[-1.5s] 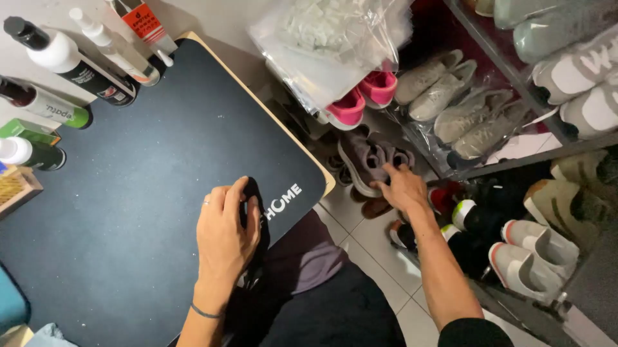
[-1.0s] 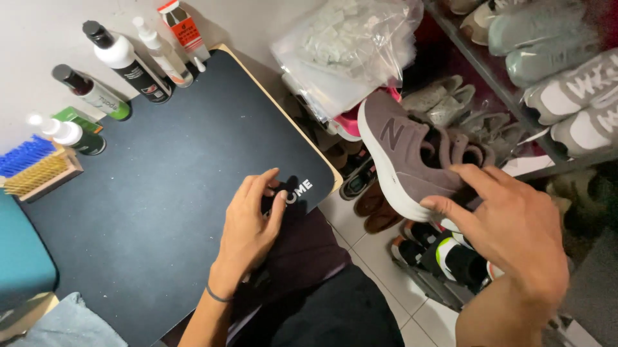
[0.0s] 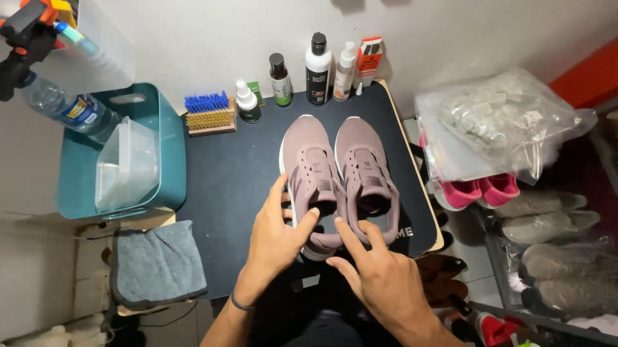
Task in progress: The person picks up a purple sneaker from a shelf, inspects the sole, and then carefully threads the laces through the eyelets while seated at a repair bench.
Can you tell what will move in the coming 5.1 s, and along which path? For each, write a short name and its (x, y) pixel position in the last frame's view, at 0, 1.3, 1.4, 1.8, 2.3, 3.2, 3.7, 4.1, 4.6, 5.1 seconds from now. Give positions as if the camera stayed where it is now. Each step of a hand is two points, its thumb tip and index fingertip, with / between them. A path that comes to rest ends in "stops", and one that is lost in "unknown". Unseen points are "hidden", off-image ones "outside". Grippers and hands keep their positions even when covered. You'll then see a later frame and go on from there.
purple sneaker: (312, 181) (296, 176) (292, 175) (275, 168) (263, 128) (246, 92) (232, 95) (236, 98) (226, 87) (232, 95)
purple sneaker: (366, 179) (386, 149) (386, 148) (386, 135) stops
left hand: (315, 210)/(285, 175) (275, 205)/(273, 167) (270, 201)/(268, 165) (249, 197)/(248, 155) (221, 176)/(230, 122) (201, 26)/(223, 43) (202, 18)/(227, 15) (190, 18)/(229, 9) (212, 43)/(231, 8) (209, 55)/(238, 24)
right hand: (330, 261)/(339, 222) (415, 165)/(408, 126) (414, 164)/(406, 125) (417, 144)/(413, 115) (287, 87)/(257, 85) (246, 22)/(233, 30) (247, 17)/outside (255, 8)/outside (251, 5)/outside (245, 20)/outside

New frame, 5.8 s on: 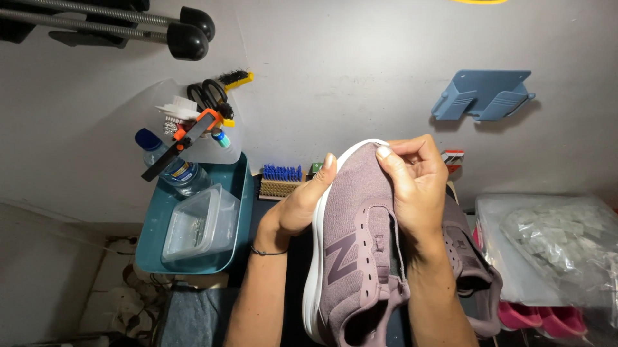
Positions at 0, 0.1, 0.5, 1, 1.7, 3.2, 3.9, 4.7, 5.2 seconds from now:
purple sneaker: (355, 243) (353, 241) (348, 225) (360, 222) (356, 218) (353, 202) (353, 202) (349, 199) (337, 189)
left hand: (346, 154)/(381, 186) (348, 150)/(380, 180) (347, 159)/(355, 158) (357, 206)/(345, 153) (354, 185)/(354, 162) (367, 221)/(345, 136) (326, 144)/(346, 144) (325, 142)/(342, 157) (309, 135)/(321, 151)
right hand: (384, 149)/(393, 149) (385, 147)/(390, 149) (354, 166)/(365, 131) (371, 158)/(366, 128) (379, 156)/(367, 134) (408, 153)/(388, 133) (377, 147)/(379, 132) (383, 140)/(372, 146) (358, 171)/(363, 138)

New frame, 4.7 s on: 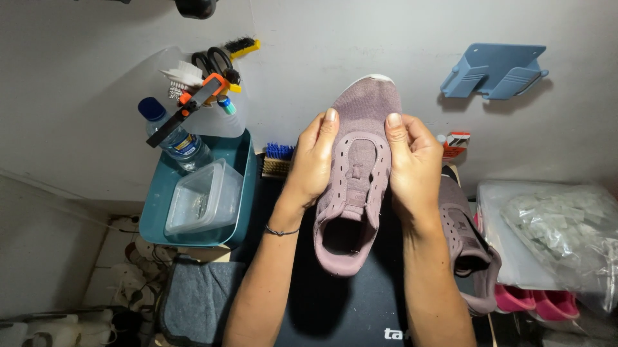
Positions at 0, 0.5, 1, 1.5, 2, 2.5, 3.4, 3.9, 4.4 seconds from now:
purple sneaker: (355, 173) (344, 161) (342, 161) (344, 161) (365, 175) (355, 185) (366, 197) (362, 190) (359, 187)
left hand: (333, 115)/(349, 132) (318, 106)/(328, 124) (311, 107)/(316, 135) (312, 105)/(320, 130) (345, 120)/(356, 135) (356, 126)/(351, 105) (360, 129)/(362, 118) (352, 135)/(359, 123) (334, 128)/(350, 125)
right hand: (392, 114)/(380, 120) (366, 142)/(372, 109) (355, 212)/(353, 161) (350, 222)/(366, 182) (400, 123)/(393, 110) (383, 124)/(387, 96) (374, 134)/(377, 109) (397, 121)/(390, 98) (397, 125)/(392, 98)

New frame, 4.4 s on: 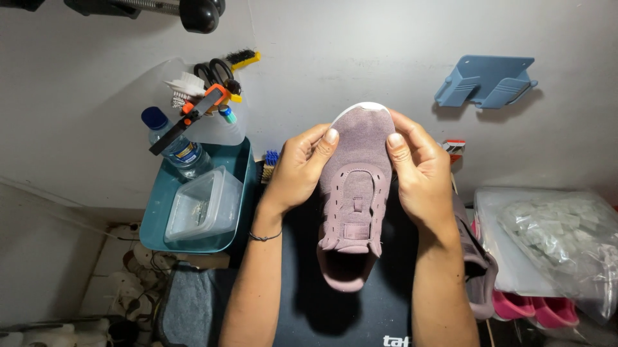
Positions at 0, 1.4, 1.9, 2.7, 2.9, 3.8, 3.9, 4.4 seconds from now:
purple sneaker: (355, 193) (345, 191) (337, 194) (337, 193) (338, 191) (350, 196) (351, 196) (345, 201)
left hand: (331, 136)/(347, 132) (347, 135)/(345, 102) (340, 135)/(349, 122) (345, 133)/(349, 123) (343, 134)/(346, 119) (348, 134)/(348, 128) (348, 134)/(348, 128) (354, 142)/(345, 138)
right hand: (391, 132)/(385, 106) (373, 143)/(377, 130) (362, 156)/(364, 138) (363, 156)/(370, 139) (369, 147)/(369, 136) (383, 140)/(382, 115) (383, 139)/(381, 118) (368, 150)/(370, 125)

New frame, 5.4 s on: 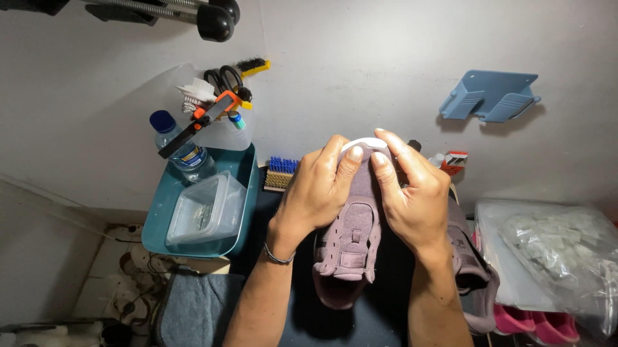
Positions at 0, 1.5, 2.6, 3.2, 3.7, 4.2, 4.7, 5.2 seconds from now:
purple sneaker: (354, 220) (354, 214) (367, 201) (359, 197) (348, 190) (353, 191) (353, 199) (347, 203)
left hand: (357, 151)/(353, 161) (334, 132)/(334, 166) (339, 146)/(357, 159) (338, 137)/(346, 166) (327, 125)/(327, 161) (337, 118)/(348, 125) (336, 136)/(357, 148) (339, 130)/(344, 158)
right hand: (376, 154)/(379, 130) (383, 150)/(374, 134) (410, 133)/(388, 136) (409, 135)/(393, 138) (401, 142)/(382, 139) (403, 141)/(381, 147) (395, 138)/(383, 165) (386, 142)/(387, 165)

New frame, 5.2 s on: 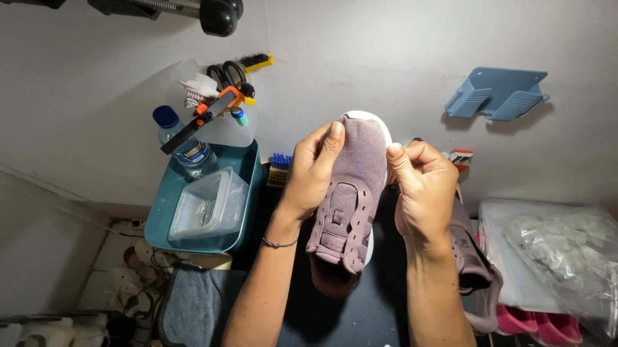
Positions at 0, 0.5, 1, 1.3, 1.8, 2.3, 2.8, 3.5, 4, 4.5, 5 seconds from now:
left hand: (341, 127)/(346, 155) (335, 120)/(356, 137) (332, 117)/(357, 129) (332, 115)/(361, 125) (339, 114)/(334, 121) (364, 154)/(354, 130) (349, 152)/(360, 130) (347, 152)/(369, 153) (334, 144)/(354, 172) (335, 133)/(369, 129) (355, 137)/(387, 143)
right hand: (389, 139)/(390, 163) (394, 141)/(382, 151) (385, 145)/(381, 157) (384, 148)/(386, 159) (377, 158)/(370, 160) (366, 166)/(373, 156) (361, 177)/(381, 149) (353, 187)/(381, 144) (373, 155)/(387, 143) (379, 153)/(385, 141) (390, 161)/(396, 142)

